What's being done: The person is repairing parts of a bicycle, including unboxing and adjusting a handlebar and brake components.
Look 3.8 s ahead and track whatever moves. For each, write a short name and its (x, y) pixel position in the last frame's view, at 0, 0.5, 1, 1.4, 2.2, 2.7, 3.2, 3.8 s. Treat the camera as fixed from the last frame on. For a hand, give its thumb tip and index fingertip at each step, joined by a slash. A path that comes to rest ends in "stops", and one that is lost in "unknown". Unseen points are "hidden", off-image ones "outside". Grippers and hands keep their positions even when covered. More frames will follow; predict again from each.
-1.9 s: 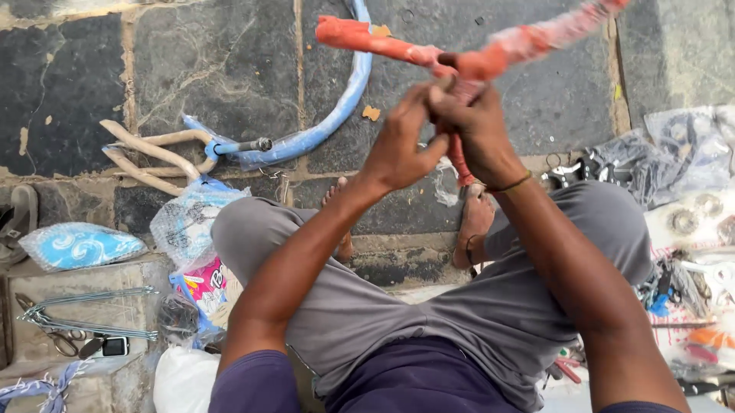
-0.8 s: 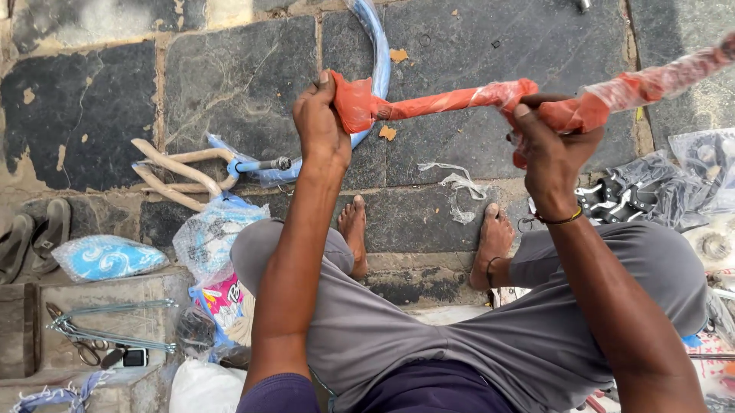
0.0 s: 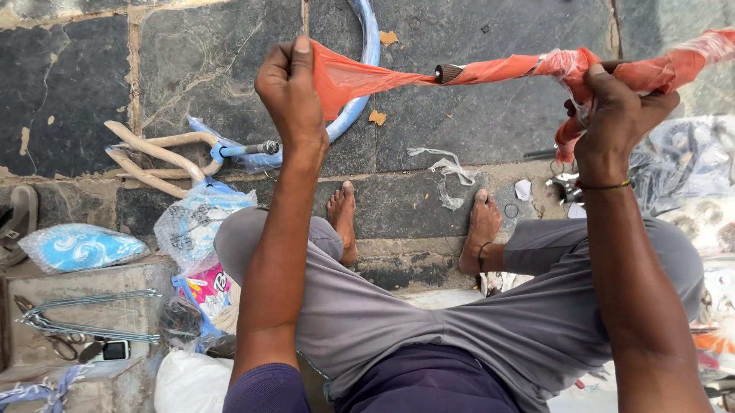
chrome handlebar wrapped in orange plastic: (597, 71) (587, 69) (536, 90) (459, 90) (336, 112) (367, 115) (369, 72) (475, 63)
strip of orange plastic wrap: (362, 78) (425, 81) (377, 48) (374, 92) (368, 187) (370, 176) (426, 150) (445, 168)
left hand: (300, 41)/(311, 60) (312, 52)/(324, 78) (246, 15)/(263, 21) (467, 142)/(435, 76) (355, 87)/(344, 100) (356, 83)/(367, 103) (369, 45)/(372, 62) (477, 59)/(475, 47)
right hand: (601, 65)/(610, 71) (593, 64)/(610, 52) (536, 78)/(541, 61) (477, 102)/(471, 85) (417, 214)/(418, 203) (402, 146)/(406, 114) (382, 108)/(389, 116) (509, 98)/(490, 133)

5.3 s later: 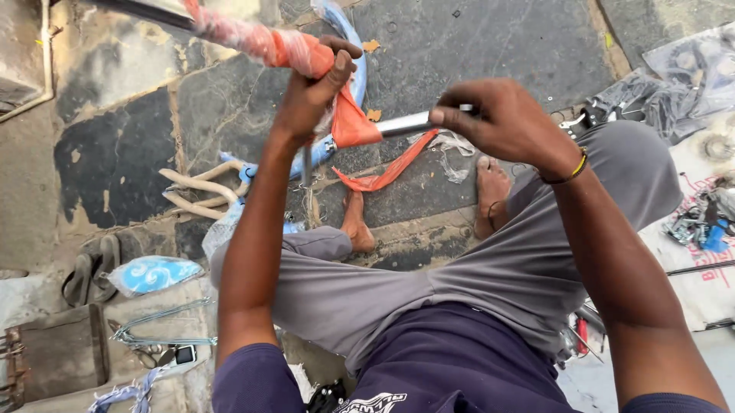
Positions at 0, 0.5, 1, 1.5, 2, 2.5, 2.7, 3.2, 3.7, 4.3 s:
chrome handlebar wrapped in orange plastic: (327, 80) (380, 143) (377, 152) (376, 155) (374, 163) (360, 166) (380, 155) (364, 143) (377, 151) (380, 149)
metal offset ring wrench: hidden hidden hidden hidden hidden (631, 193) (682, 215) (653, 201) (565, 174) (412, 127)
left hand: (347, 65)/(355, 67) (387, 143)/(380, 139) (378, 151)/(373, 150) (371, 148)/(369, 153) (377, 160)/(371, 166) (362, 166)/(363, 167) (385, 161)/(376, 154) (365, 139)/(367, 147) (381, 149)/(382, 150) (385, 150)/(391, 155)
right hand: (428, 116)/(442, 102) (401, 200)/(417, 198) (674, 174)/(674, 192) (667, 272)/(665, 274) (625, 253)/(632, 243) (631, 206)/(632, 201) (667, 222)/(682, 206) (648, 211)/(653, 205) (709, 150)/(695, 162) (428, 124)/(414, 127)

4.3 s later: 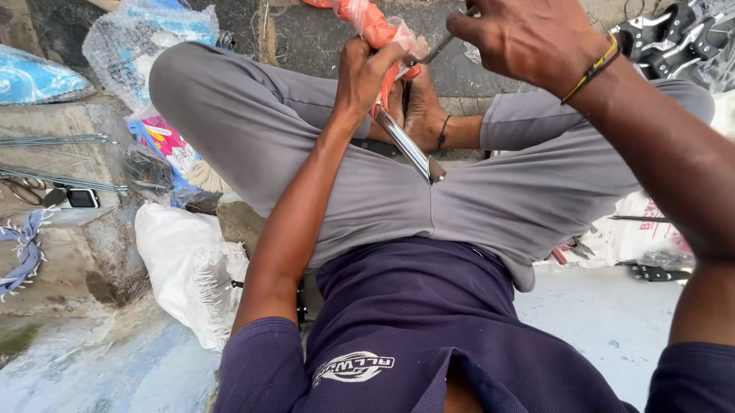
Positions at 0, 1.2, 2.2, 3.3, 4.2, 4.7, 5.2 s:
chrome handlebar wrapped in orange plastic: (393, 40) (385, 42) (391, 42) (399, 43) (402, 60) (388, 37) (405, 43)
metal offset ring wrench: (459, 25) (461, 24) (467, 23) (502, 15) (504, 97) (458, 125) (500, 44)
left hand: (401, 46)/(403, 55) (406, 37)/(400, 47) (406, 36)/(401, 53) (417, 38)/(415, 53) (423, 68)/(418, 51) (405, 34)/(405, 52) (423, 52)/(416, 49)
right hand: (484, 29)/(462, 27) (454, 16)/(455, 3) (447, 38)/(465, 4) (442, 57)/(462, 44) (496, 88)/(517, 70) (457, 133)/(446, 110) (475, 69)/(467, 53)

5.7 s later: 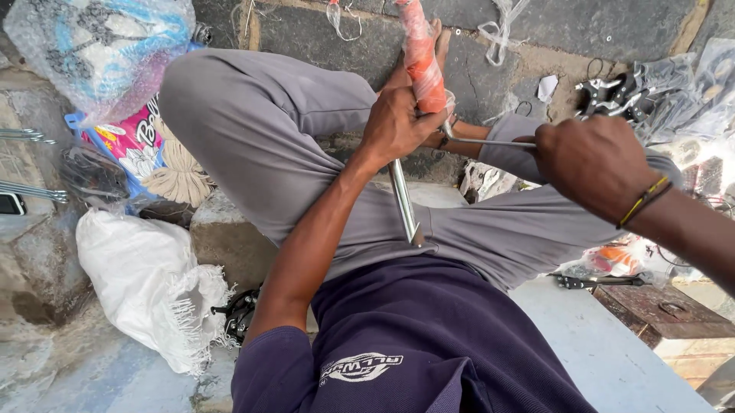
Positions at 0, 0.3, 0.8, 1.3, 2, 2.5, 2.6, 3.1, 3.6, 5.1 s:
chrome handlebar wrapped in orange plastic: (428, 98) (414, 87) (423, 77) (405, 95) (425, 88) (429, 96) (425, 91) (418, 99) (419, 75) (494, 71)
metal offset ring wrench: (523, 145) (452, 144) (506, 151) (505, 127) (444, 146) (528, 122) (526, 121) (515, 144) (483, 122) (588, 175)
left hand: (447, 108)/(439, 90) (432, 93)/(427, 85) (438, 86)/(428, 89) (430, 106)/(419, 72) (445, 96)/(441, 93) (446, 90)/(446, 68) (442, 96)/(443, 70) (438, 105)/(433, 91) (432, 86)/(436, 82) (480, 94)/(458, 92)
right hand: (536, 147)/(559, 152) (427, 129)/(433, 129) (479, 155)/(475, 145) (509, 130)/(538, 124) (422, 139)/(426, 130) (503, 137)/(494, 118) (502, 129)/(493, 110) (514, 145)/(523, 134) (468, 107)/(487, 90) (633, 135)/(606, 123)

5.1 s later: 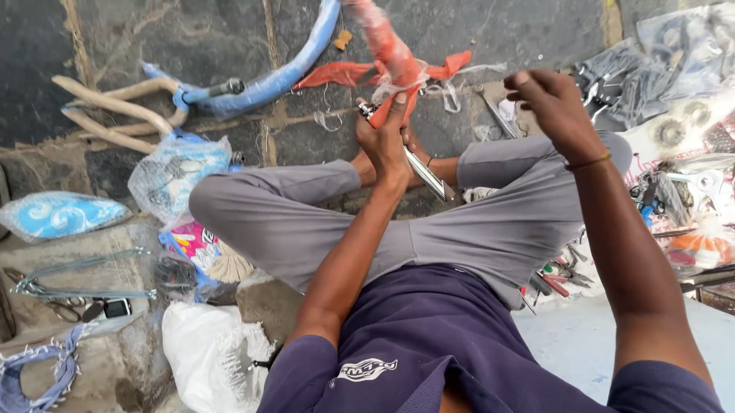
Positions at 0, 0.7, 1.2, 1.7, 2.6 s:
chrome handlebar wrapped in orange plastic: (402, 78) (439, 120) (387, 47) (383, 110) (374, 101)
left hand: (398, 95)/(388, 103) (396, 147)/(414, 125) (181, 128)/(207, 114) (231, 97)/(274, 104) (243, 99)/(274, 108)
right hand: (520, 76)/(510, 80) (547, 136)/(574, 107) (429, 100)/(443, 103) (383, 135)/(391, 124) (385, 140)/(393, 112)

